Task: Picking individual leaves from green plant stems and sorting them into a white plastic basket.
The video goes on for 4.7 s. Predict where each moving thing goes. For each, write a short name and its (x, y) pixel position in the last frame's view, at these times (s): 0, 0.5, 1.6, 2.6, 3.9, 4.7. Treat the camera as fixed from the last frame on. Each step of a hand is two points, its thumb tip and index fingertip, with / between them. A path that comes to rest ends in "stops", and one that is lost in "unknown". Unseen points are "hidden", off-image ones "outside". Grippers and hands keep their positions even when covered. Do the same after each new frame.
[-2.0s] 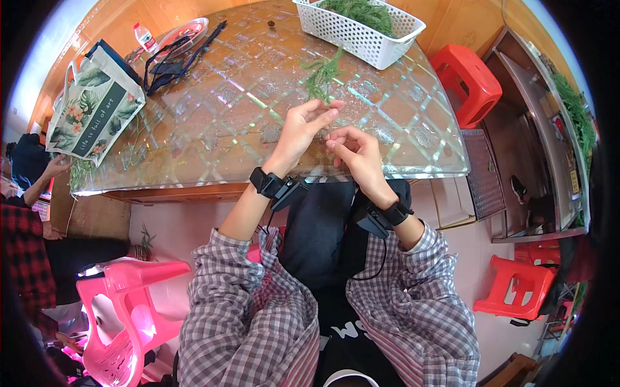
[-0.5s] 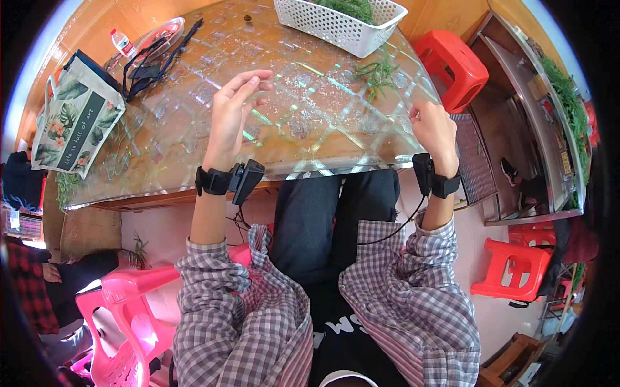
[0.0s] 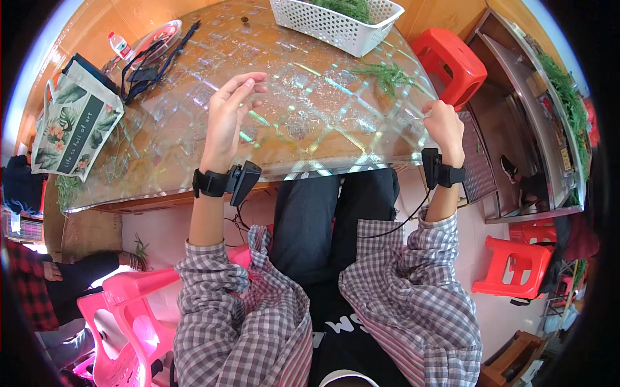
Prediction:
green leafy plant sprig: (387, 75) (387, 76) (379, 80) (299, 77) (387, 93) (403, 106)
left hand: (249, 81)/(261, 75) (247, 82)/(260, 77) (236, 70)/(250, 64) (202, 69)/(215, 59) (189, 68)/(202, 59) (184, 69)/(196, 58)
right hand: (433, 117)/(428, 111) (422, 108)/(419, 97) (407, 117)/(400, 107) (335, 110)/(335, 112) (395, 131)/(395, 128) (408, 137)/(416, 133)

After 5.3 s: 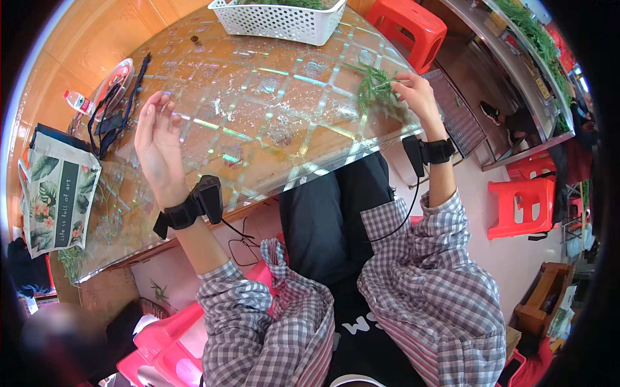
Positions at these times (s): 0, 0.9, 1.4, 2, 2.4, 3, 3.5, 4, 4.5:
green leafy plant sprig: (376, 84) (252, 107) (256, 61) (298, 63) (311, 32) (340, 49) (320, 22) outside outside
left hand: (146, 109)/(157, 94) (142, 112)/(151, 97) (142, 111)/(151, 95) (140, 112)/(150, 96) (144, 111)/(154, 95) (154, 104)/(165, 90) (167, 105)/(177, 92) (163, 113)/(172, 103) (141, 133)/(149, 123)
right hand: (394, 84)/(396, 79) (264, 91)/(262, 81) (272, 49)/(259, 43) (313, 42)/(300, 39) (328, 22)/(318, 17) (358, 37)/(347, 32) (345, 19)/(336, 13) outside outside

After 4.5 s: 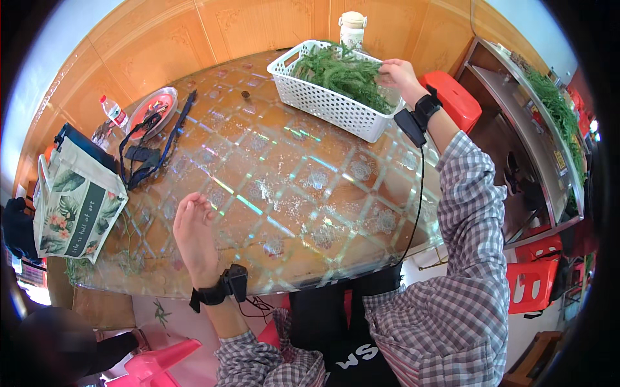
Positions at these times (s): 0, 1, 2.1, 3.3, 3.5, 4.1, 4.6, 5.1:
green leafy plant sprig: (356, 73) (358, 108) (305, 184) (285, 186) (273, 182) (245, 175) (227, 171) (238, 173)
left hand: (187, 204)/(195, 194) (197, 232)/(208, 216) (248, 210)/(264, 194) (219, 199)/(233, 187) (212, 198)/(225, 186) (190, 199)/(201, 187) (174, 202)/(184, 189) (177, 200)/(188, 187)
right hand: (381, 68)/(379, 65) (378, 134)/(375, 116) (346, 225)/(325, 197) (384, 197)/(375, 188) (389, 202)/(381, 194) (396, 205)/(388, 198) unknown

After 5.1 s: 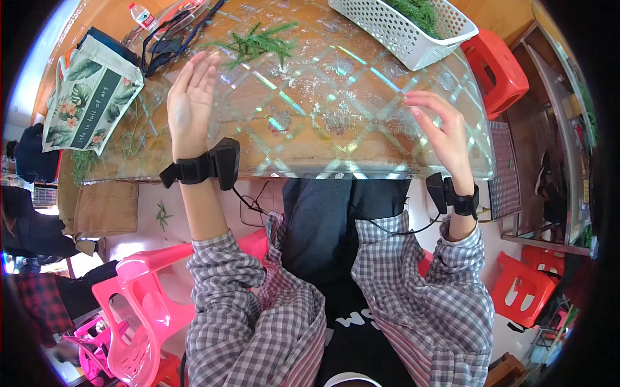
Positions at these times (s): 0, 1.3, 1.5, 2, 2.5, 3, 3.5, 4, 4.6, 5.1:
green leafy plant sprig: (256, 45) (246, 41) (252, 41) (252, 39) (248, 22) (335, 77) (354, 64) (358, 45) (360, 53) (370, 15)
left hand: (185, 65)/(201, 55) (188, 70)/(200, 61) (194, 69)/(206, 61) (196, 70)/(207, 61) (203, 64)/(214, 53) (270, 64)/(281, 57) (284, 42)/(298, 37) outside/(354, 0) (332, 14)/(354, 21) (354, 32)/(349, 8)

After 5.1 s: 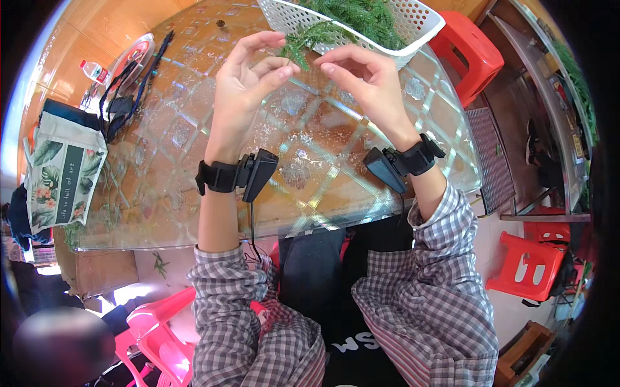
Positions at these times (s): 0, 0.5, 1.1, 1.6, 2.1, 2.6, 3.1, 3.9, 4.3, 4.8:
green leafy plant sprig: (308, 42) (317, 42) (322, 49) (319, 52) (288, 53) (280, 54) (263, 45) (270, 42) (272, 44) (272, 48)
left hand: (290, 71)/(281, 40) (316, 94)/(304, 54) (322, 90)/(311, 61) (308, 82)/(306, 86) (298, 73)/(301, 74) (305, 74)/(318, 90) (292, 63)/(308, 60) (284, 60)/(305, 66) (279, 62)/(297, 68) (276, 66)/(291, 72)
right hand: (327, 68)/(320, 60) (324, 69)/(316, 68) (323, 73)/(317, 76) (321, 75)/(318, 82) (315, 77)/(309, 81) (316, 74)/(314, 88) (314, 75)/(308, 93) (304, 88)/(301, 106) (298, 92)/(299, 111) (294, 97)/(297, 115)

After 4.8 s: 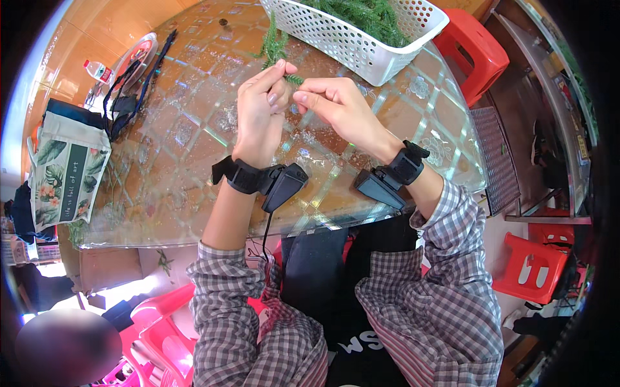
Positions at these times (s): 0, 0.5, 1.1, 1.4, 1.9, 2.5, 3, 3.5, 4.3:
green leafy plant sprig: (274, 46) (266, 40) (260, 40) (261, 38) (261, 37) (259, 40) (257, 41) (252, 44) (253, 45)
left hand: (278, 64)/(293, 70) (289, 60)/(311, 62) (282, 62)/(307, 61) (278, 62)/(301, 62) (279, 61)/(301, 64) (271, 62)/(297, 70) (267, 63)/(284, 80) (263, 64)/(281, 82) (267, 64)/(280, 84)
right hand: (297, 96)/(300, 113) (306, 85)/(305, 104) (306, 84)/(304, 100) (304, 87)/(301, 105) (303, 90)/(302, 106) (301, 96)/(300, 111) (301, 96)/(300, 112) unknown

